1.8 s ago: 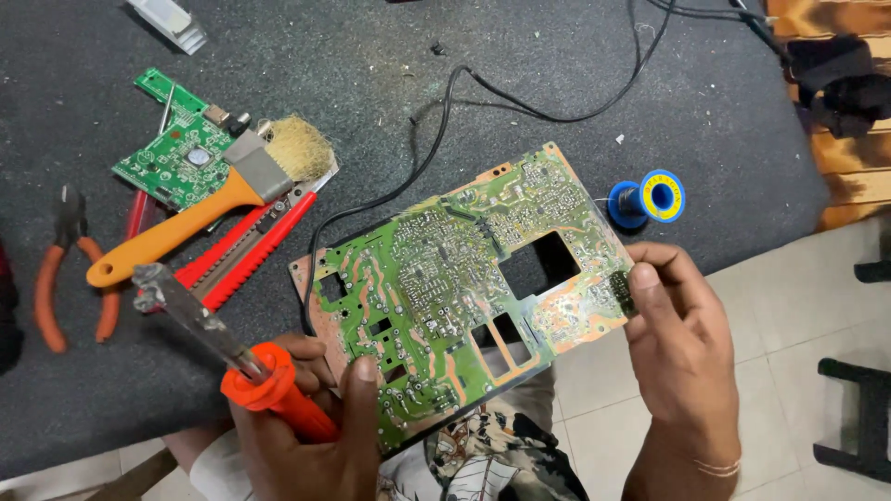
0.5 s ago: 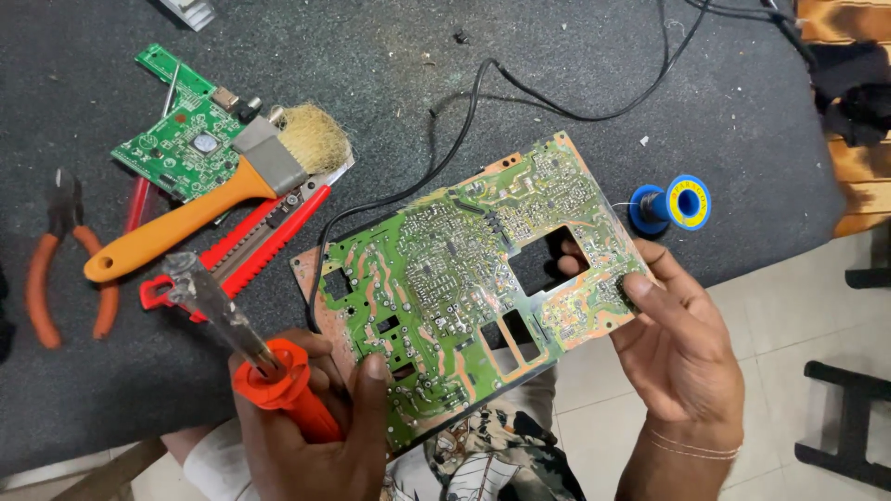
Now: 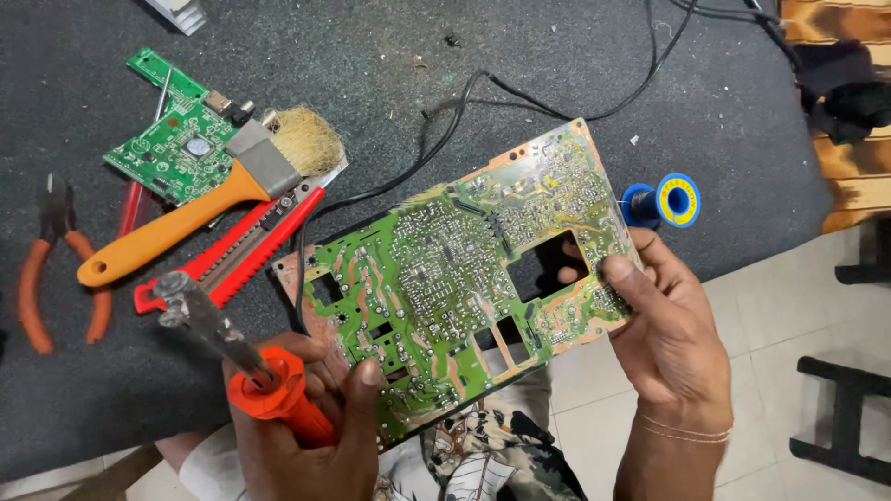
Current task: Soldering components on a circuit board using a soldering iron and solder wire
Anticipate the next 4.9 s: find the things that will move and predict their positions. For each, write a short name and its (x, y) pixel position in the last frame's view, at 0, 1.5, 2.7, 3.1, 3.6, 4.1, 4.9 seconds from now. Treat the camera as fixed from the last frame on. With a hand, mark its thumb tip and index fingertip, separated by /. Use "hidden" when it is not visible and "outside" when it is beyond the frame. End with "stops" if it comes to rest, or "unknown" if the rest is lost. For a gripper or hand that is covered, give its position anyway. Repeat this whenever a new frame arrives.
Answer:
large green and brown circuit board: (459, 281) (462, 257) (436, 187) (442, 266) (542, 319) (530, 337) (530, 371)
soldering iron with red-orange handle: (262, 379) (564, 293) hidden outside (456, 213) (476, 253) (502, 311)
left hand: (368, 358)/(318, 353) (604, 387)/(545, 280) (397, 219)/outside (411, 207)/(399, 142) (496, 394)/(521, 265) (488, 411)/(495, 304) (498, 441)/(477, 325)
right hand: (613, 265)/(605, 243) (658, 259)/(615, 213) (596, 232)/(747, 111) (589, 208)/(672, 180) (607, 283)/(644, 299) (621, 295)/(625, 308) (610, 338)/(624, 236)

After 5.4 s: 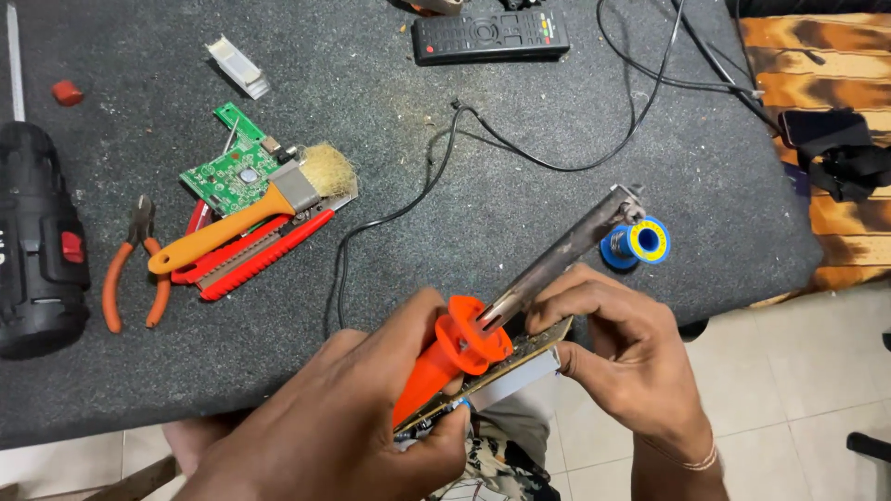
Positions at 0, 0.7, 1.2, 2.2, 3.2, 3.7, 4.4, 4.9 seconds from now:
large green and brown circuit board: (487, 381) (480, 382) (482, 380) (469, 371) (493, 367) (483, 377) (474, 373) (465, 364)
soldering iron with red-orange handle: (480, 328) (459, 309) (420, 305) (383, 285) (372, 300) (374, 304) (386, 299) (377, 295)
left hand: (459, 426)/(452, 360) (452, 414)/(460, 360) (435, 415)/(479, 350) (420, 388)/(454, 342) (443, 382)/(458, 364) (433, 397)/(465, 369) (442, 389)/(467, 365) (437, 379)/(450, 353)
right hand: (548, 347)/(537, 327) (535, 371)/(535, 339) (524, 386)/(537, 338) (516, 360)/(539, 358) (524, 365)/(521, 382) (497, 394)/(558, 321) (499, 364)/(526, 354) (494, 366)/(512, 333)

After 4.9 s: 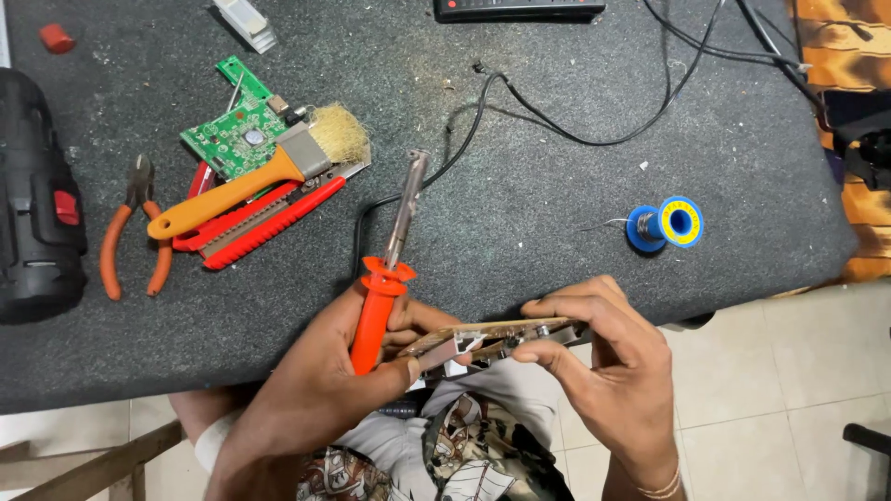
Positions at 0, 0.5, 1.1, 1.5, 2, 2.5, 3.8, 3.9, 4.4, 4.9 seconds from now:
large green and brown circuit board: (480, 345) (472, 345) (469, 345) (467, 343) (460, 351) (454, 362) (581, 294) (529, 212) (485, 204) (493, 198)
soldering iron with red-orange handle: (388, 270) (391, 267) (391, 267) (392, 267) (390, 260) (386, 251) (40, 117) (109, 142) (294, 199) (301, 206)
left hand: (451, 360)/(464, 334) (449, 349)/(460, 322) (445, 353)/(445, 307) (435, 350)/(435, 287) (429, 347)/(426, 317) (422, 339)/(423, 285) (267, 207)/(211, 225) (291, 219)/(257, 229) (391, 251)/(381, 213) (394, 242)/(349, 270)
right hand: (511, 348)/(531, 315) (515, 321)/(533, 311) (508, 325)/(530, 306) (510, 325)/(531, 305) (517, 319)/(526, 281) (548, 299)/(529, 269) outside/(788, 348) (667, 462)/(647, 347) (530, 321)/(526, 305) (554, 318)/(533, 306)

